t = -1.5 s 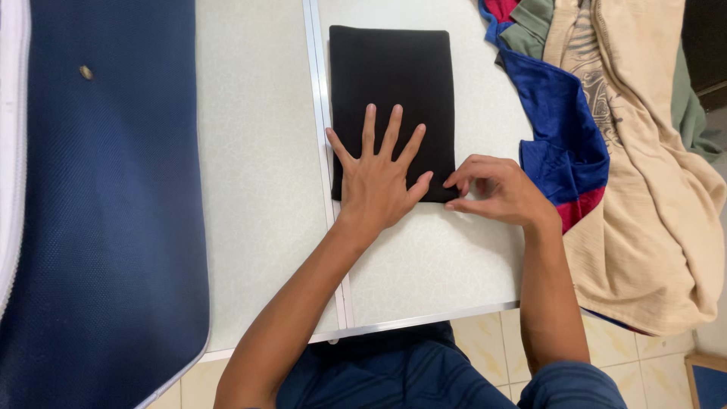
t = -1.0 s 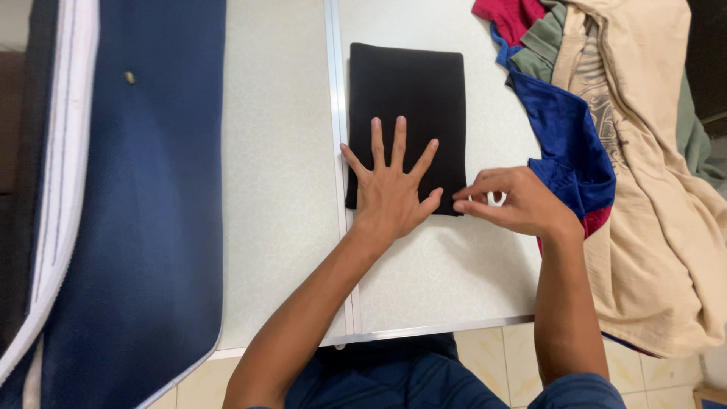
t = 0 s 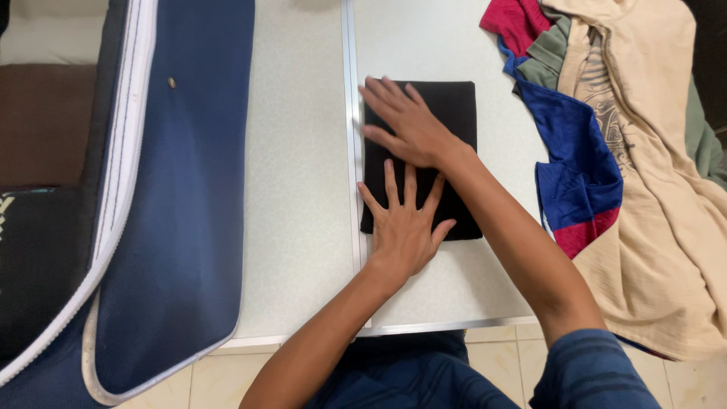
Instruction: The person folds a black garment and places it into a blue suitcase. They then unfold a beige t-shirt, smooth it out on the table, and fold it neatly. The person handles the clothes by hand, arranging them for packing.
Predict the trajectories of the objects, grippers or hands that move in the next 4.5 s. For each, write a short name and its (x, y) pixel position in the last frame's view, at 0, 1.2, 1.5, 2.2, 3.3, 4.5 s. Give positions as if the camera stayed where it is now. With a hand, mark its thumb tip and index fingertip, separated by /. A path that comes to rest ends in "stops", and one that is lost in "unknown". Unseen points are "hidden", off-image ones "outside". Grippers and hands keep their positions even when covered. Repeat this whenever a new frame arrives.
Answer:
folded black garment: (421, 159) (428, 145) (434, 122) (428, 114) (428, 131) (422, 183)
left hand: (453, 222)/(439, 176) (437, 213)/(442, 164) (389, 155)/(395, 126) (404, 168)/(387, 114) (369, 143)/(343, 114) (353, 141)/(366, 116)
right hand: (365, 137)/(361, 93) (435, 148)/(440, 103) (449, 132)/(478, 97) (484, 124)/(504, 95) (488, 137)/(502, 134) (541, 123)/(553, 102)

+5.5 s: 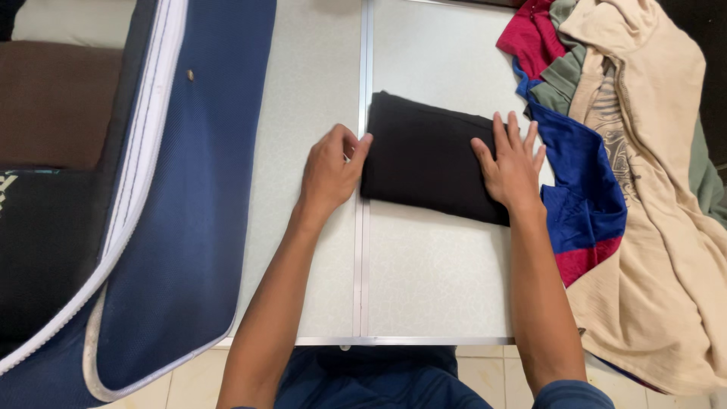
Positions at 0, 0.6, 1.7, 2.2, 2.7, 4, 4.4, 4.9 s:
folded black garment: (441, 159) (446, 153) (421, 193) (421, 193) (418, 190) (416, 114) (413, 128) (424, 150)
left hand: (369, 139)/(356, 151) (379, 166)/(368, 168) (338, 136)/(336, 135) (352, 146)/(336, 131) (342, 140)/(329, 118) (389, 181)/(390, 172) (398, 213)/(394, 208) (363, 160)/(372, 126)
right hand: (474, 144)/(496, 115) (481, 143)/(507, 118) (449, 177)/(451, 136) (448, 175)/(450, 136) (445, 172)/(454, 128) (470, 173)/(469, 158) (483, 184)/(485, 180) (417, 225)/(424, 185)

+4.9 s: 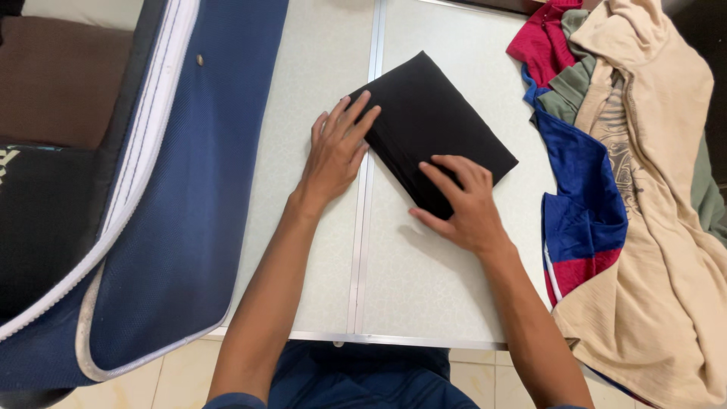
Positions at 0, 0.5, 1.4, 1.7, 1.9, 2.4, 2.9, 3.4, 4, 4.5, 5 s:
folded black garment: (429, 134) (442, 122) (454, 121) (451, 150) (454, 152) (444, 148) (443, 140) (442, 96) (439, 96) (432, 106) (432, 151)
left hand: (367, 143)/(378, 109) (406, 172)/(407, 142) (413, 153)/(410, 158) (416, 203)/(416, 197) (434, 154)/(431, 120) (371, 140)/(366, 115) (357, 131)/(380, 111) (395, 159)/(397, 153) (380, 150)/(385, 146) (369, 183)/(366, 189) (446, 231)/(432, 181)
right hand: (417, 211)/(426, 170) (481, 186)/(476, 163) (500, 185)/(505, 173) (513, 203)/(511, 191) (522, 175)/(523, 154) (457, 181)/(481, 138) (365, 188)/(385, 155) (452, 181)/(443, 157) (476, 173)/(475, 165) (461, 188)/(473, 184) (493, 193)/(517, 170)

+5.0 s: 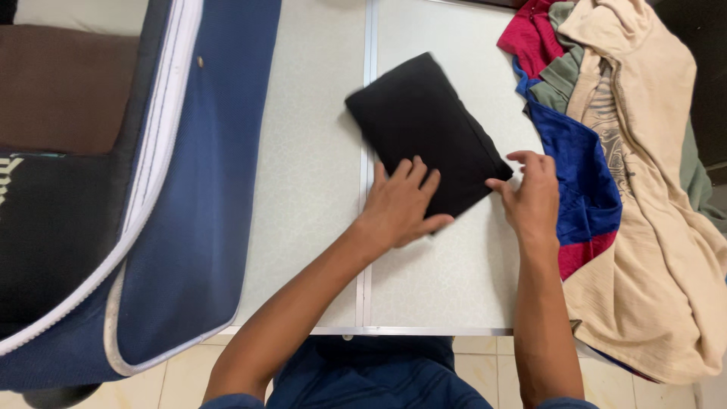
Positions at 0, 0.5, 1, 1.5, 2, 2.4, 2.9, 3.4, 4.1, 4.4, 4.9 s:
folded black garment: (429, 142) (435, 185) (447, 145) (260, 9) outside (41, 110) (49, 114) (70, 110) (57, 106) (28, 89) (65, 114)
left hand: (446, 219)/(431, 172) (396, 155)/(349, 127) (407, 119)/(377, 89) unknown
right hand: (490, 182)/(512, 159) (477, 194)/(517, 190) (495, 175)/(510, 147) (365, 58)/outside (20, 40)/(11, 30) (132, 90)/(125, 87) (137, 63)/(144, 58) (114, 43)/(112, 31) (116, 54)/(119, 46) (112, 58)/(123, 48) (163, 96)/(151, 84)

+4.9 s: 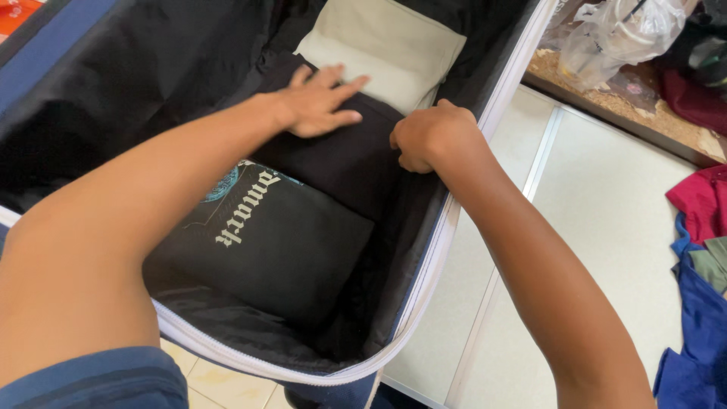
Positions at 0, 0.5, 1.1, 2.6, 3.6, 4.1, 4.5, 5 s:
folded black garment: (327, 148) (323, 133) (320, 133) (383, 136) stops
left hand: (361, 118)/(371, 75) (301, 77)/(292, 37) (252, 131)/(240, 101) (399, 107)/(397, 65) (613, 288)/(616, 259) (603, 286)/(606, 257) (601, 286)/(604, 257) (607, 288)/(612, 259)
right hand: (408, 163)/(395, 145) (415, 165)/(394, 149) (404, 171)/(411, 164) (451, 40)/(463, 11) (611, 319)/(622, 303) outside outside outside

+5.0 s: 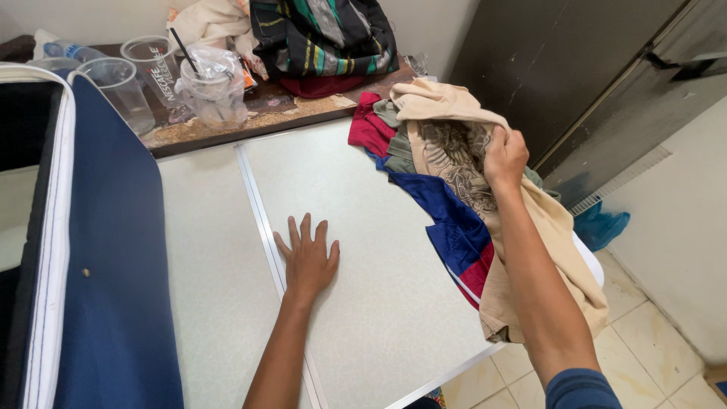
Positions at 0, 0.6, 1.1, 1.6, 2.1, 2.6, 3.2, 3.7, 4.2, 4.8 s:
beige printed t-shirt: (500, 210) (401, 220) (373, 249) (346, 250) (369, 252) (370, 272) (367, 276) (360, 272) (349, 276) (345, 275)
left hand: (336, 244)/(323, 223) (327, 240)/(323, 229) (301, 227)/(305, 216) (288, 236)/(296, 219) (357, 266)/(366, 237) (308, 248)/(309, 219) (309, 267)/(297, 242) (297, 238)/(275, 201) (274, 217)/(271, 199) (292, 247)/(286, 232)
right hand: (500, 125)/(493, 131) (313, 262)/(302, 259) (330, 263)/(337, 224) (332, 265)/(327, 260) (386, 214)/(346, 219) (373, 235)/(347, 239) (372, 221)/(356, 228) (367, 228)/(362, 219) (349, 250)/(352, 216) (360, 233)/(356, 212)

